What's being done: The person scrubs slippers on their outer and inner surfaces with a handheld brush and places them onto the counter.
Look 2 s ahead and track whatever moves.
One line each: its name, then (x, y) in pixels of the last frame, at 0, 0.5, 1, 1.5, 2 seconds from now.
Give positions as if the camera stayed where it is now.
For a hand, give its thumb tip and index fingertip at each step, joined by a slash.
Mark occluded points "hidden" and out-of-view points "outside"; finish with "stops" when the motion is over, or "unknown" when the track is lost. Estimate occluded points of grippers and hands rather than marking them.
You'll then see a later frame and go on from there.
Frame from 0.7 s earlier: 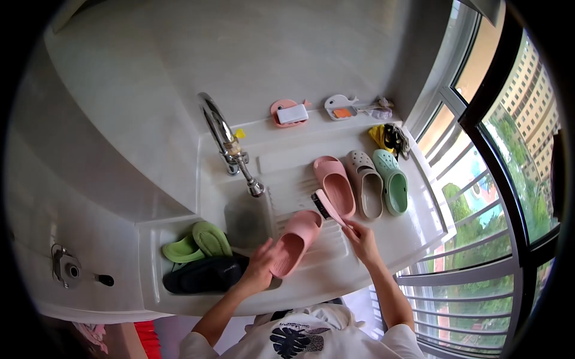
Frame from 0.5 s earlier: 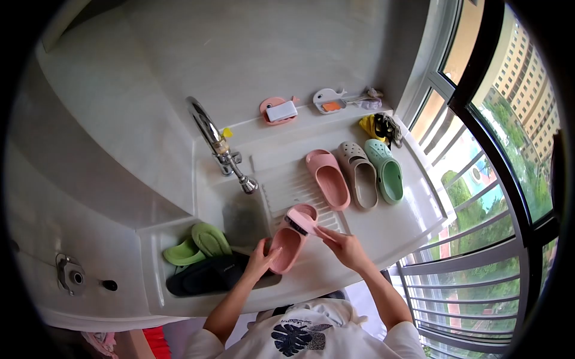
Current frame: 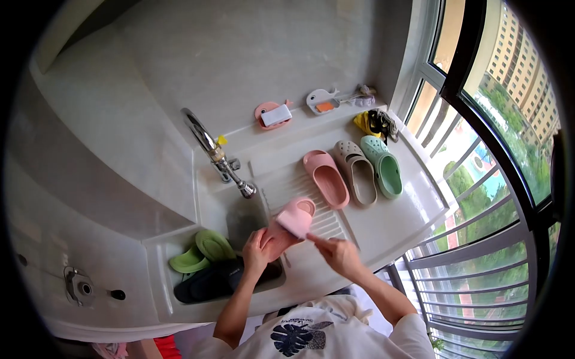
pink scrub brush: (297, 227) (303, 224) (295, 232) (311, 210) (317, 176)
left hand: (270, 240)/(266, 229) (281, 246)/(275, 237) (281, 246)/(275, 237) (282, 248)/(273, 241) (278, 248)/(273, 234)
right hand: (318, 248)/(309, 234) (323, 247)/(315, 230) (317, 258)/(309, 240) (326, 234)/(322, 219) (328, 192)/(328, 186)

